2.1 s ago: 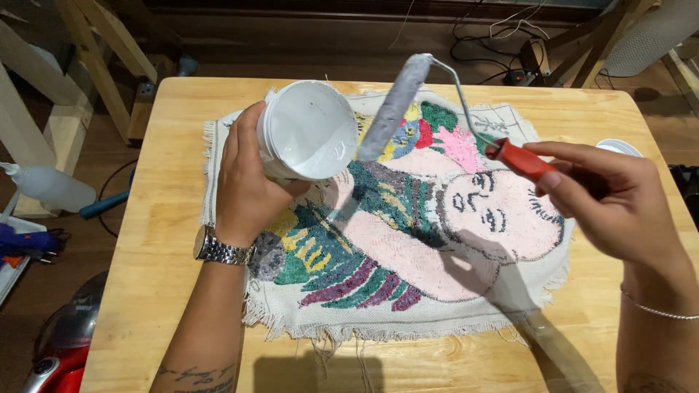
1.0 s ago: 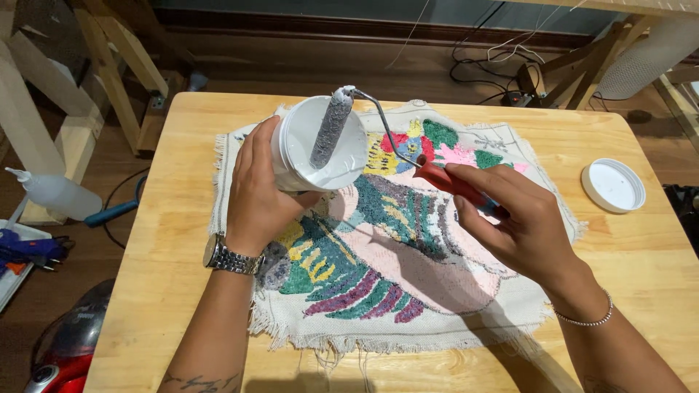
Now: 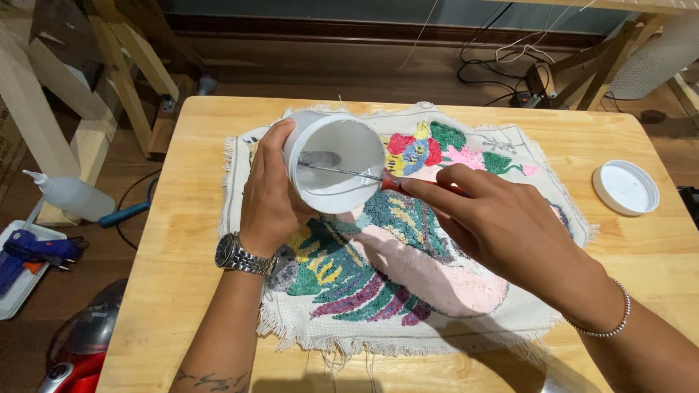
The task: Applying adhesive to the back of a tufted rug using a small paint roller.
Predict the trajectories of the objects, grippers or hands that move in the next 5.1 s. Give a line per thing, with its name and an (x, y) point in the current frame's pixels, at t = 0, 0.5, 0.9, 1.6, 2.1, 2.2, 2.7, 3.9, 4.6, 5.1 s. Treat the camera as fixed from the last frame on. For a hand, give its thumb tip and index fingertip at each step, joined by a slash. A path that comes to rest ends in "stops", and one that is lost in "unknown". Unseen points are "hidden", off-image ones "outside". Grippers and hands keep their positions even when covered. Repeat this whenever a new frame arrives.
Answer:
white plastic adhesive tub: (331, 162) (325, 157) (323, 154) (302, 138) (266, 120) (267, 120) (251, 113) (239, 116) (237, 115) (215, 112)
small red-handled paint roller: (377, 178) (352, 176) (348, 179) (375, 167) (430, 178) (415, 192) (389, 217) (385, 218) (384, 214) (373, 207)
left hand: (330, 202)/(291, 124) (338, 182)/(279, 130) (339, 182)/(273, 127) (322, 174)/(253, 121) (289, 157)/(210, 106) (289, 158)/(210, 105) (281, 147)/(195, 107) (280, 146)/(189, 109) (278, 151)/(188, 110) (261, 148)/(179, 108)
right hand: (440, 218)/(402, 181) (407, 243)/(375, 180) (398, 247)/(369, 185) (434, 251)/(424, 200) (481, 230)/(461, 213) (467, 239)/(449, 226) (438, 259)/(428, 241) (441, 258)/(429, 233) (436, 249)/(429, 230) (427, 242)/(415, 224)

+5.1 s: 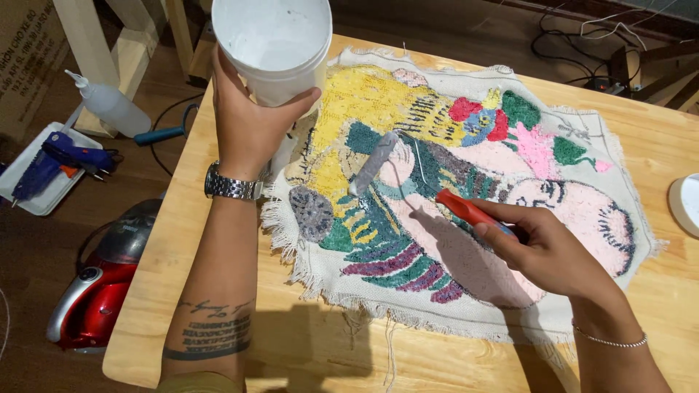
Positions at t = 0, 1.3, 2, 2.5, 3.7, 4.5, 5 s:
white plastic adhesive tub: (274, 44) (243, 44) (243, 42) (242, 41) (234, 34) (227, 33) (227, 35)
small red-handled paint roller: (425, 181) (377, 165) (382, 134) (388, 148) (392, 126) (370, 125) (384, 120)
left hand: (317, 95)/(236, 32) (295, 87)/(204, 29) (295, 88)/(204, 29) (294, 86)/(201, 31) (289, 84)/(202, 26) (285, 81)/(197, 26) (284, 83)/(193, 26)
right hand: (481, 230)/(467, 207) (428, 206)/(415, 188) (421, 175)/(408, 156) (434, 189)/(421, 175) (434, 166)/(421, 161) (413, 159)/(400, 149) (424, 157)/(410, 152)

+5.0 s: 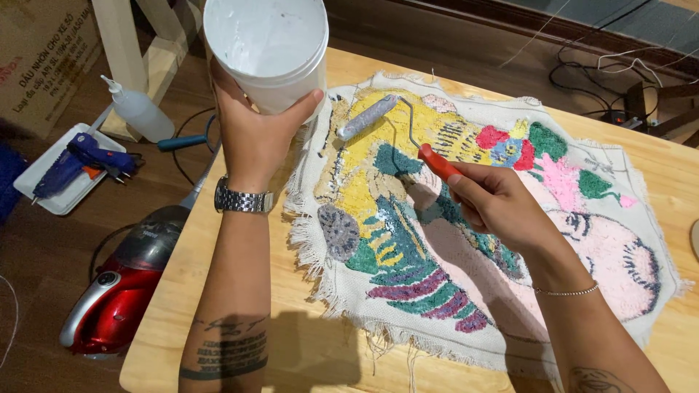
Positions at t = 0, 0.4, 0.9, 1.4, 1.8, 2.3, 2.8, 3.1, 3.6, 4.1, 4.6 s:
white plastic adhesive tub: (268, 50) (269, 52) (274, 61) (324, 72) stops
small red-handled paint roller: (412, 139) (422, 159) (425, 187) (476, 217) (472, 221) (472, 229) (512, 218) (553, 203) (536, 199) (501, 209) (493, 201)
left hand: (318, 98)/(236, 40) (320, 98)/(237, 43) (322, 97)/(242, 45) (360, 111)/(286, 50) (362, 112)/(290, 53) (361, 109)/(288, 51) (361, 113)/(288, 47) (362, 116)/(295, 51) stops
right hand: (452, 178)/(435, 172) (474, 201)/(454, 186) (485, 226)/(464, 211) (547, 259)/(525, 241) (541, 270)/(519, 248) (551, 284)/(533, 254) (596, 283)/(571, 254) (630, 270)/(608, 251) (605, 254)/(586, 241) (566, 251)/(550, 235) (556, 249)/(540, 231)

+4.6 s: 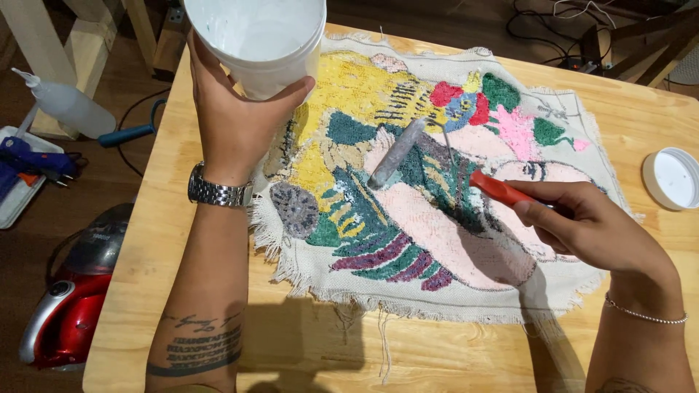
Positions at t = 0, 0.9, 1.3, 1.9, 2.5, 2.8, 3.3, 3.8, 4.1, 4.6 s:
white plastic adhesive tub: (257, 39) (287, 47) (300, 49) (295, 37) (315, 44) (316, 46) (328, 53) (327, 50) (324, 50) (321, 51)
small red-handled paint roller: (452, 165) (559, 182) (507, 210) (597, 178) (682, 153) (685, 164) (609, 213) (589, 239) (591, 237) (583, 236)
left hand: (306, 91)/(216, 19) (335, 100)/(260, 28) (346, 105)/(275, 34) (335, 108)/(268, 36) (350, 120)/(285, 40) (349, 125)/(287, 43) (361, 128)/(303, 48) (353, 132)/(301, 48) (350, 131)/(297, 49) (350, 131)/(295, 48)
right hand: (513, 206)/(499, 190) (643, 236)/(620, 216) (587, 258)/(563, 237) (672, 248)/(648, 226) outside/(694, 202) outside (682, 260)/(667, 242) (674, 280)/(663, 263) (677, 281)/(666, 264) (671, 279)/(656, 258)

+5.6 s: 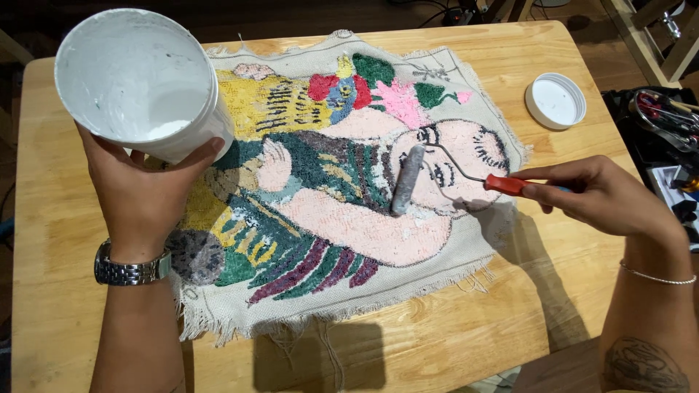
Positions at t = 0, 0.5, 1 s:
small red-handled paint roller: (465, 175) (451, 149) (438, 153)
right hand: (530, 192)/(522, 184) (510, 169)/(499, 158) (497, 178)/(488, 161)

